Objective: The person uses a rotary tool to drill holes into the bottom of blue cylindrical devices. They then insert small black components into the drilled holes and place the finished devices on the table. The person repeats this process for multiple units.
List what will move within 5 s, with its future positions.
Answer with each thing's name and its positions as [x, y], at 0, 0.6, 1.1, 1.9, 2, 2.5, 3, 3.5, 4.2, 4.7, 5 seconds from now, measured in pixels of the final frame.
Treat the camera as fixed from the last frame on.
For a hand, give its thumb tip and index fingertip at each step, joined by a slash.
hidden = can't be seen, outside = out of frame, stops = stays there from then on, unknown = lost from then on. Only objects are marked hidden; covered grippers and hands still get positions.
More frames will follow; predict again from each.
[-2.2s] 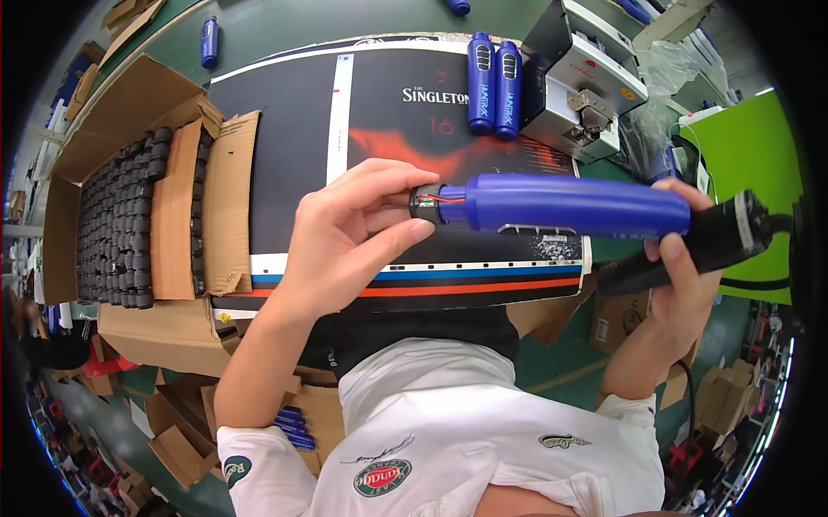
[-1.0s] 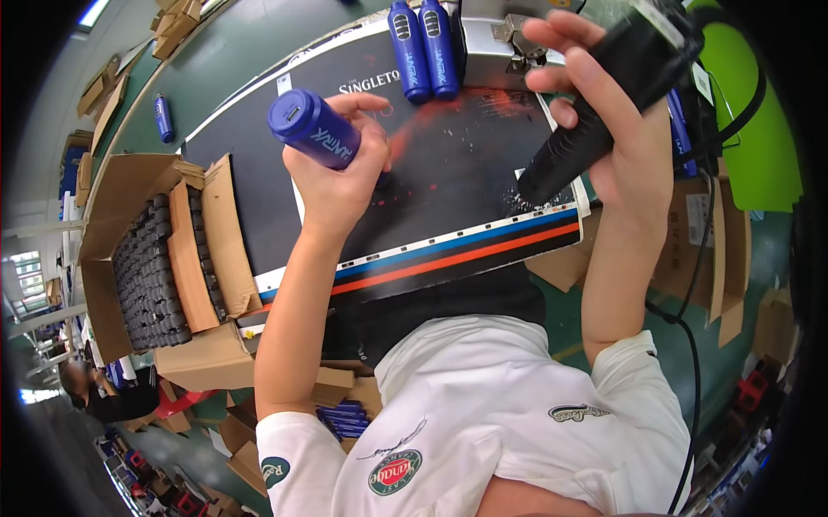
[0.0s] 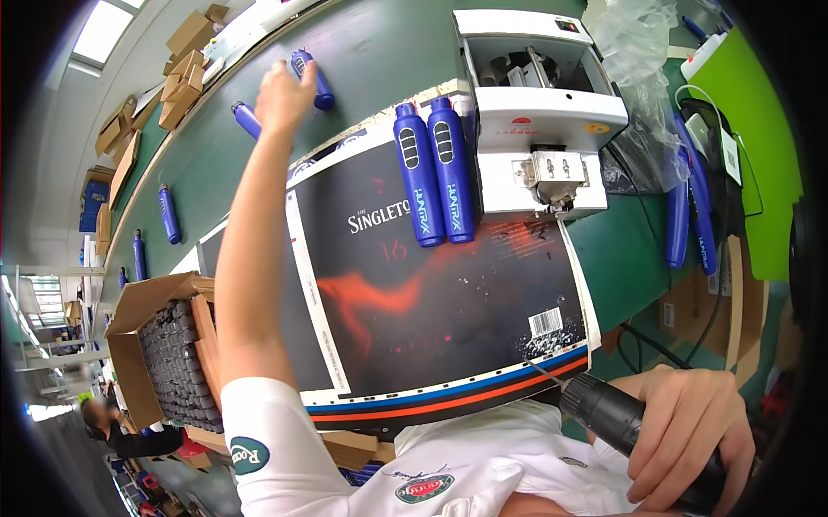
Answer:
black corded rotary tool: [643, 433] [656, 374] [676, 309] [695, 194] [699, 196] [599, 152] [553, 348] [491, 385] [419, 452] [466, 429] [554, 349]
blue cylindrical device: [313, 79] [269, 312] [394, 360] [402, 332] [402, 331] [401, 334] [403, 328] [406, 326] [409, 324] [400, 328] [384, 321]
left hand: [300, 76]/[281, 72] [274, 278]/[298, 240] [392, 355]/[401, 324] [409, 339]/[410, 307] [408, 340]/[408, 307] [410, 340]/[409, 309] [419, 341]/[416, 308] [422, 340]/[416, 308] [422, 339]/[417, 309] [419, 338]/[414, 308] [375, 396]/[320, 346]

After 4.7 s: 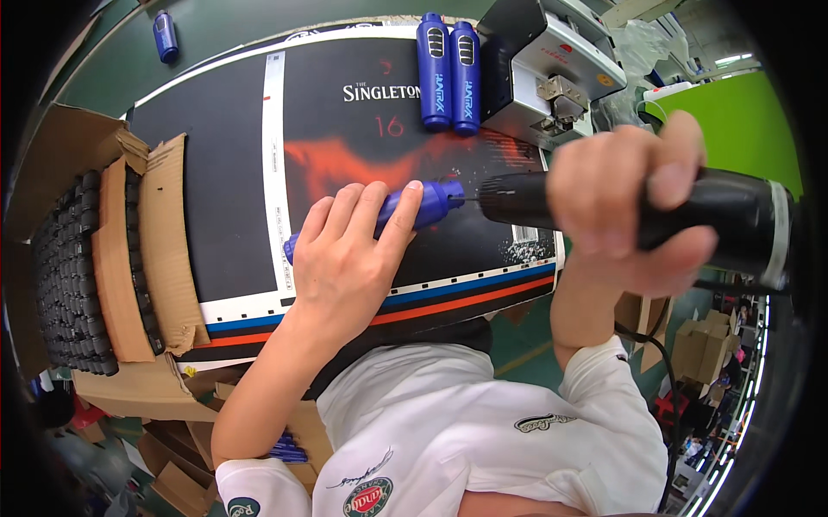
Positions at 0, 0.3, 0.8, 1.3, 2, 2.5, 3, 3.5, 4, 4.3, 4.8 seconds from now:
black corded rotary tool: [627, 209] [575, 231] [513, 248] [572, 239] [611, 250] [692, 234] [507, 44] [636, 176] [579, 207] [558, 215] [567, 219]
blue cylindrical device: [376, 217] [374, 197] [410, 177] [465, 228] [502, 243] [563, 229] [424, 157] [379, 106] [338, 44] outside [239, 11]
small black ring component: hidden hidden [88, 188] [220, 269] [361, 257] [382, 211] [387, 180] [391, 152] [395, 129] outside [204, 5]
left hand: [397, 232]/[415, 185] [399, 259]/[357, 159] [108, 207]/[87, 191] [225, 308]/[184, 221] [359, 293]/[363, 224] [385, 236]/[392, 186] [402, 173]/[391, 90] [406, 116]/[415, 94] [373, 47]/[366, 13] outside outside
right hand: [715, 262]/[684, 192] [612, 182]/[567, 142] [522, 213]/[511, 169] [575, 227]/[577, 183] [597, 251]/[611, 209] [653, 207]/[680, 156] [393, 107]/[440, 35] [631, 108]/[640, 80] [618, 178]/[601, 163] [596, 187]/[579, 176] [596, 198]/[581, 188]

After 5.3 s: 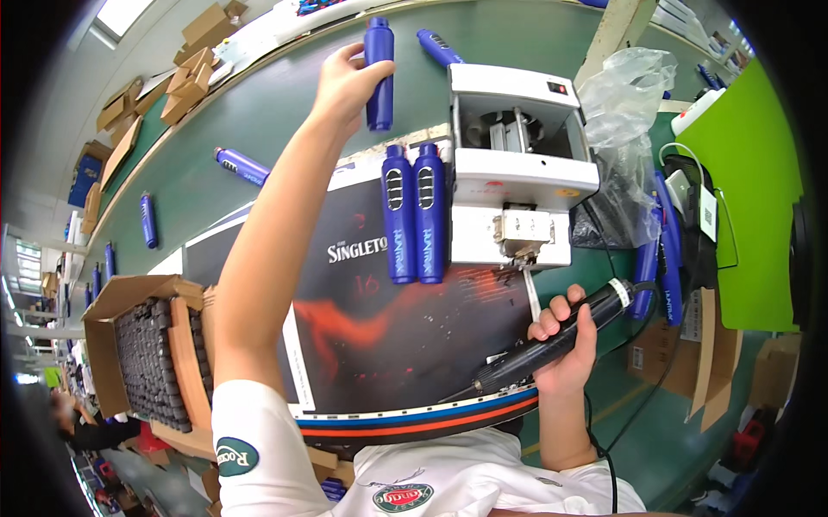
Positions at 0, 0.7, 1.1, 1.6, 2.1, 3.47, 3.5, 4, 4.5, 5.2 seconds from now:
black corded rotary tool: [554, 339] [630, 356] [658, 342] [629, 287] [574, 254] [536, 337] [536, 337] [533, 348] [560, 386] [475, 446]
blue cylindrical device: [379, 75] [370, 376] [368, 365] [369, 360] [368, 361] [326, 328] [326, 328] [326, 328] [358, 364] [363, 384]
left hand: [389, 69]/[368, 49] [372, 375]/[372, 344] [374, 372]/[376, 338] [375, 367]/[373, 338] [382, 370]/[375, 339] [390, 380]/[374, 382] [390, 380]/[375, 382] [391, 386]/[373, 356] [377, 375]/[375, 352] [391, 396]/[393, 384]
right hand: [588, 306]/[575, 297] [719, 346]/[688, 325] [763, 369]/[740, 322] [756, 225]/[692, 232] [660, 107]/[609, 128] [665, 292]/[605, 303] [664, 289]/[603, 303] [667, 310]/[598, 327] [687, 441]/[643, 395] outside/[505, 505]

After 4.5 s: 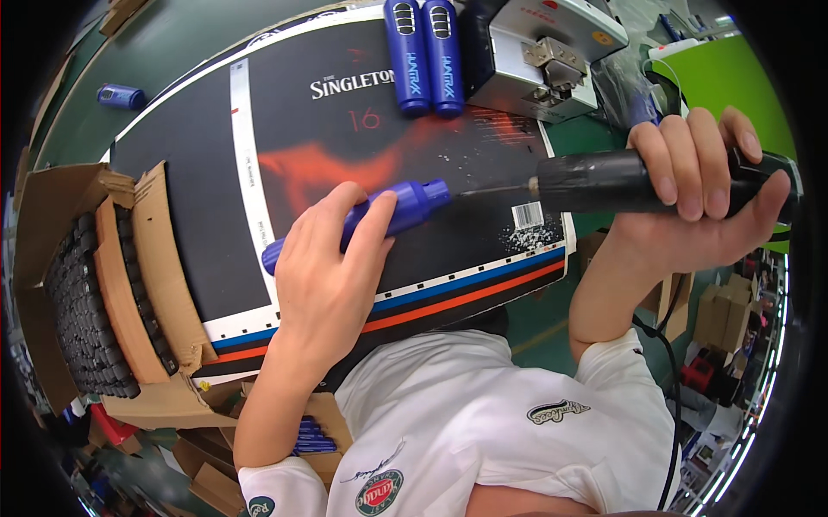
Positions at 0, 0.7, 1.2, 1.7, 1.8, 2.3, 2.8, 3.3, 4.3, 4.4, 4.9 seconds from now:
black corded rotary tool: [660, 182] [631, 238] [609, 274] [576, 313] [571, 317] [670, 239] [487, 275] [461, 299] [580, 228] [591, 231] [603, 227]
blue cylindrical device: [360, 222] [368, 250] [366, 250] [362, 253] [362, 253] [366, 251] [226, 354] [320, 239] [464, 204] [471, 214] [472, 221]
small black ring component: hidden hidden hidden hidden hidden hidden hidden hidden [221, 398] [252, 378] [277, 342]
left hand: [379, 242]/[383, 201] [402, 268]/[408, 245] [402, 270]/[413, 241] [407, 269]/[416, 237] [407, 273]/[418, 236] [404, 265]/[418, 228] [326, 371]/[220, 202] [244, 382]/[165, 230] [269, 352]/[236, 292] [294, 339]/[266, 287] [309, 311]/[283, 264]
right hand: [780, 203]/[749, 156] [769, 340]/[749, 237] [701, 427]/[698, 290] [634, 467]/[645, 328] [620, 475]/[634, 334] [784, 295]/[765, 219] [496, 230]/[445, 191] [462, 270]/[444, 222] [572, 215]/[579, 169] [580, 221]/[588, 177] [582, 224]/[592, 179]

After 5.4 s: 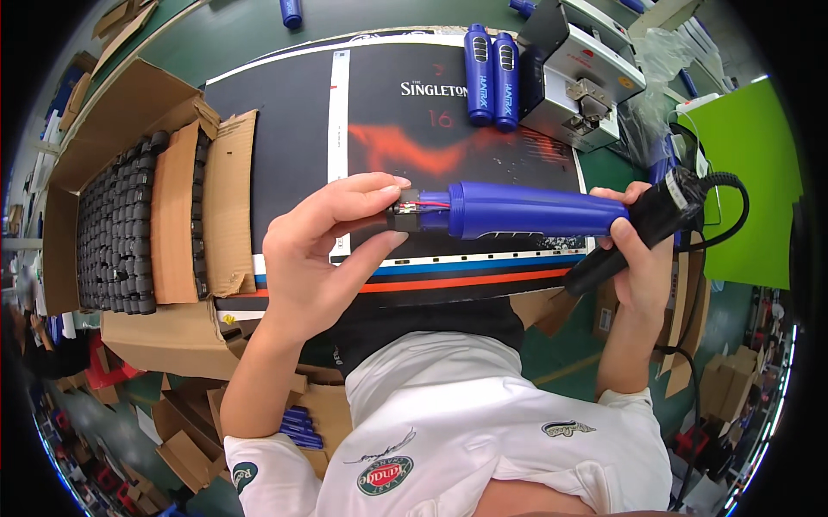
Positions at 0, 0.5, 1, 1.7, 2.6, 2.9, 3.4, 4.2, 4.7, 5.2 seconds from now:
black corded rotary tool: [638, 233] [605, 97] [612, 147] [642, 209] [633, 233] [652, 220] [702, 161] [644, 83] [671, 99] [640, 79]
blue cylindrical device: [524, 212] [478, 135] [420, 123] [386, 26] outside stops
blue cylindrical device: [291, 12] [291, 12] [291, 12] [291, 12] outside [452, 166] [461, 189] [449, 191] stops
small black ring component: [404, 209] [421, 193] [426, 149] [432, 90] outside outside outside hidden hidden hidden
left hand: [389, 239]/[395, 194] [417, 204]/[413, 118] [459, 149]/[460, 132] [429, 58]/[421, 25] [283, 9]/outside [436, 187]/[452, 123] [447, 214]/[466, 177] [448, 218]/[467, 181] stops
right hand: [609, 222]/[623, 192] [510, 105]/[547, 69] [562, 113]/[568, 77] [662, 186]/[651, 160] [675, 224]/[645, 203] [707, 222]/[686, 182] [764, 167]/[746, 135] [677, 8]/[662, 14] [741, 67]/[717, 48] [671, 3]/[661, 13]

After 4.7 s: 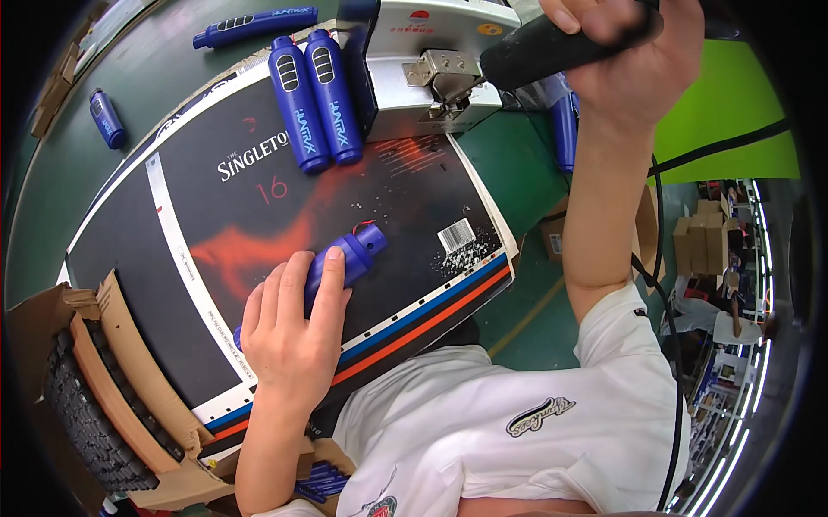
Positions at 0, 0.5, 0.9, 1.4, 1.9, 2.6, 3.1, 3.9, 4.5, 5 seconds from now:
black corded rotary tool: [569, 39] [513, 26] [581, 111] [555, 160] [535, 160] [525, 162] [517, 163] [551, 252] [480, 308] [469, 355]
blue cylindrical device: [317, 280] [319, 279] [313, 283] [321, 307] [321, 307] [321, 307] [321, 307] [312, 295] stops
left hand: [341, 289]/[336, 252] [338, 289]/[337, 250] [335, 292]/[334, 250] [343, 296]/[334, 257] [345, 293]/[331, 291] [346, 293]/[331, 292] [355, 298]/[330, 291] [354, 293]/[338, 251] stops

